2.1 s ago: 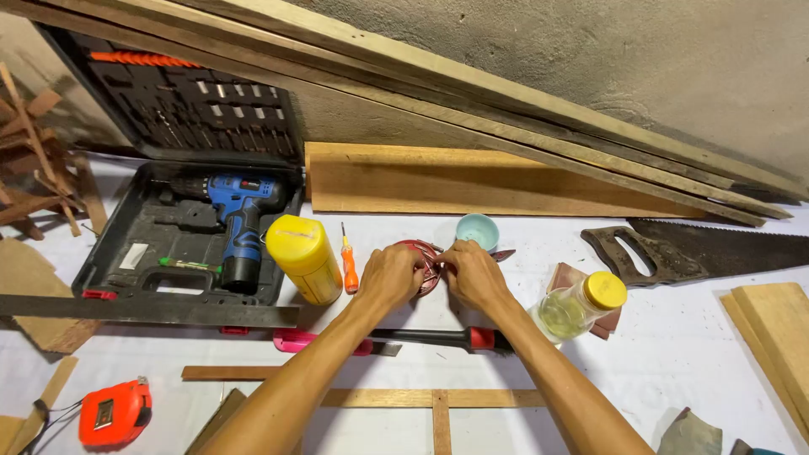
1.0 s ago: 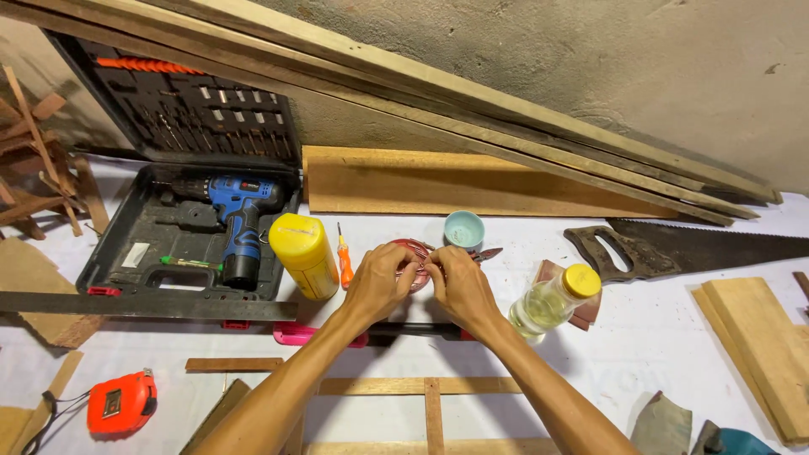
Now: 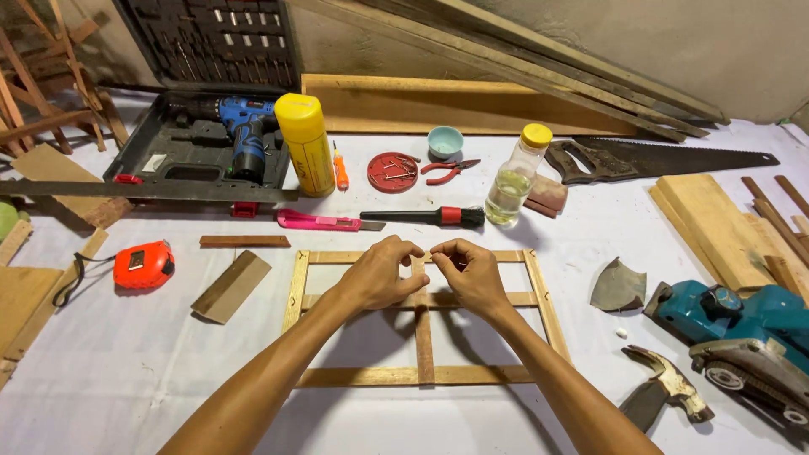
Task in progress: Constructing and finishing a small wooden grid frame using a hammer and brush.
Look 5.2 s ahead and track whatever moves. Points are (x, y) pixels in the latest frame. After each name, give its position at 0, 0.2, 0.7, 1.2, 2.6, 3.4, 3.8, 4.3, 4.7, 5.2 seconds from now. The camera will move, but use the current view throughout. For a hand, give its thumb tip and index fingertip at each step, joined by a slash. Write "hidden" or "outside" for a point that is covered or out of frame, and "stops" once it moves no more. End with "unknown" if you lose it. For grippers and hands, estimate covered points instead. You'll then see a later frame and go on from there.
claw hammer with black handle: (660, 391) (660, 391) (660, 391) (660, 391) (660, 391) (660, 391) (661, 381) (637, 355) (510, 318) (383, 281)
small metal nail: (429, 257) (423, 280) (417, 300) stops
left hand: (426, 279)/(418, 257) (419, 315)/(414, 281) (418, 329)/(412, 300) (425, 290)/(411, 294) (401, 263)/(396, 272) (617, 360)/(605, 334) (659, 412)/(611, 382) (629, 379)/(594, 367) (517, 335)/(508, 336) (381, 299)/(373, 274)
right hand: (435, 256)/(433, 254) (431, 284)/(428, 283) (422, 298)/(423, 296) (423, 297)/(421, 294) (439, 302)/(425, 268) (687, 366)/(681, 324) (685, 389)/(687, 356) (658, 362)/(672, 344) (535, 315)/(546, 292) (433, 302)/(433, 287)

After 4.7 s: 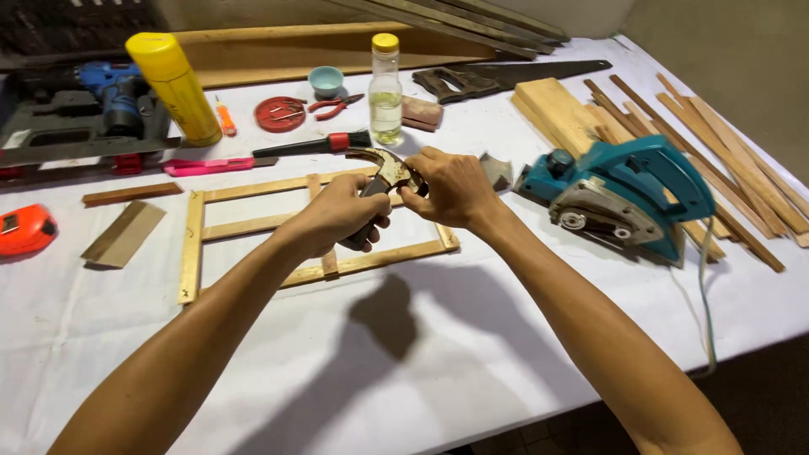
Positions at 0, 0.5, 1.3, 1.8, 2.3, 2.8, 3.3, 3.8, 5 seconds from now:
claw hammer with black handle: (377, 190) (268, 185) (284, 194) (285, 188) (300, 191) (294, 189) (302, 204) (269, 200) (265, 216)
left hand: (387, 205)/(383, 210) (269, 205)/(261, 187) (278, 217)/(283, 190) (278, 211)/(287, 176) (294, 218)/(298, 179) (287, 213)/(286, 173) (290, 227)/(298, 191) (265, 209)/(261, 193) (333, 252)/(308, 272)
right hand: (405, 191)/(413, 172) (332, 215)/(332, 204) (320, 224)/(327, 222) (322, 223)/(330, 223) (322, 223)/(329, 221) (323, 223)/(334, 222) (322, 223)/(331, 221) (333, 224)/(325, 209) (333, 254)/(324, 211)

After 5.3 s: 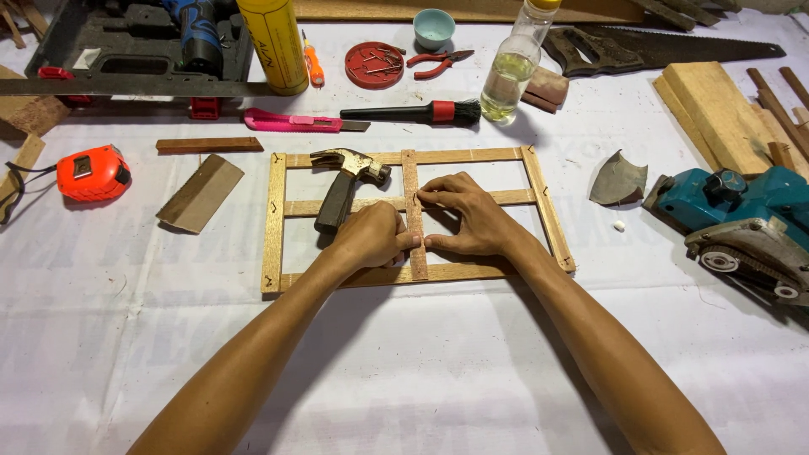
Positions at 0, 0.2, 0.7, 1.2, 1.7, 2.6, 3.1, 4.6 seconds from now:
left hand: (422, 243)/(398, 259) (426, 244)/(397, 259) (422, 249)/(414, 202) (422, 251)/(400, 223) (424, 257)/(396, 232) (375, 99)/(379, 83) (386, 71)/(391, 72) (370, 66)/(382, 47)
right hand: (426, 246)/(419, 194) (428, 245)/(419, 195) (423, 236)/(420, 196) (422, 233)/(423, 186) (424, 241)/(422, 196) (412, 78)/(408, 68) (406, 79)/(395, 75) (404, 76)/(408, 73)

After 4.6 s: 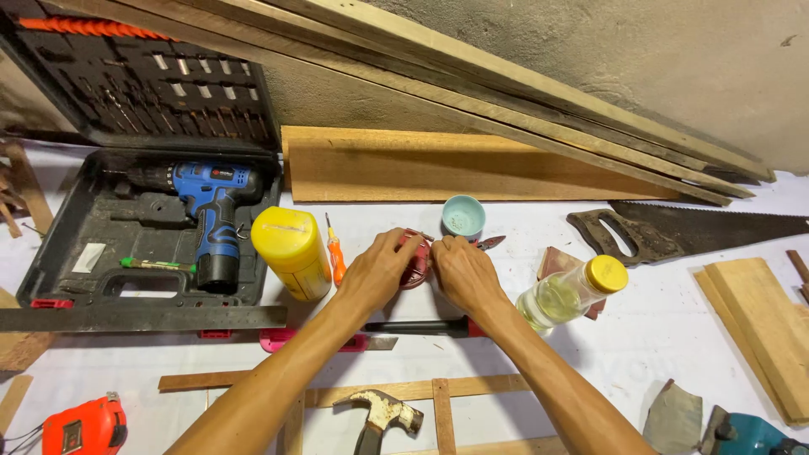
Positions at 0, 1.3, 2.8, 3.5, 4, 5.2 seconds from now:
claw hammer with black handle: (377, 421) (377, 421) (410, 378) (440, 387) (438, 385) (424, 373)
small metal nail: hidden (447, 434) (440, 385) stops
left hand: (401, 262)/(415, 241) outside/(398, 428) (406, 428)/(404, 378) (428, 433)/(453, 391) (430, 431)/(451, 390) (415, 417)/(421, 371)
right hand: (437, 262)/(442, 259) (454, 434)/(451, 425) (444, 385)/(443, 376) (446, 384)/(445, 377) (443, 385)/(445, 375) (447, 379)/(445, 374)

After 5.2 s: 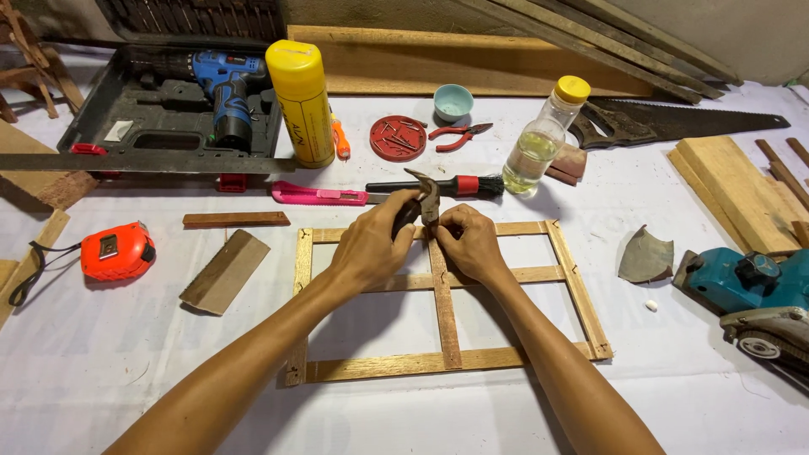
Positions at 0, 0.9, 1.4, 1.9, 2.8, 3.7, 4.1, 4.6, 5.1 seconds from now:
claw hammer with black handle: (416, 206) (383, 191) stops
left hand: (407, 228)/(412, 193) (411, 240)/(401, 237) (399, 224)/(396, 224) (412, 241)/(404, 234) (449, 380)/(450, 356) (457, 378)/(448, 373) (456, 378)/(451, 371) (430, 345)/(427, 325) (385, 174)/(380, 170)
right hand: (436, 227)/(435, 225) (452, 231)/(440, 223) (451, 235)/(443, 218) (455, 241)/(449, 220) (469, 383)/(453, 331) (463, 369)/(461, 349) (460, 368)/(472, 352) (480, 334)/(475, 301) (432, 174)/(434, 159)

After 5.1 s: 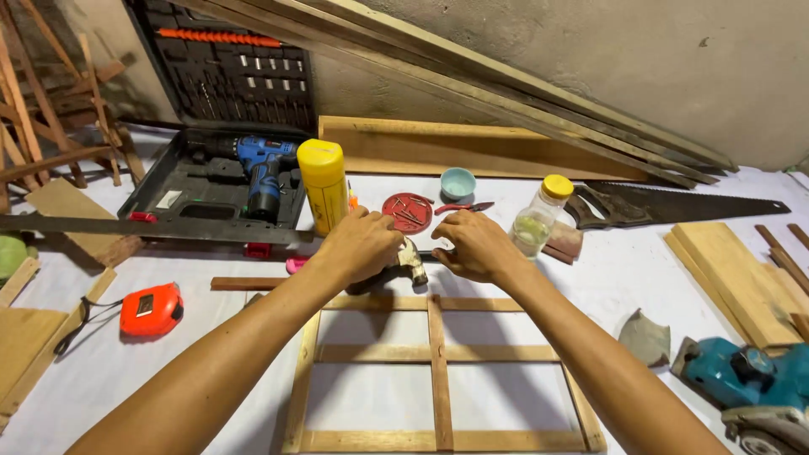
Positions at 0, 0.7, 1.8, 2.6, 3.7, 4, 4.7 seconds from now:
small metal nail: hidden hidden hidden (467, 274) (449, 423) stops
left hand: (393, 251)/(388, 247) (400, 213)/(404, 215) (405, 211)/(401, 207) (460, 278)/(455, 273) (442, 441)/(441, 435) (439, 435)/(436, 428) (452, 423)/(444, 413)
right hand: (435, 253)/(437, 239) (423, 216)/(421, 212) (425, 204)/(429, 200) (474, 271)/(479, 268) (454, 414)/(453, 408) (452, 417)/(453, 409) (451, 417)/(451, 416)

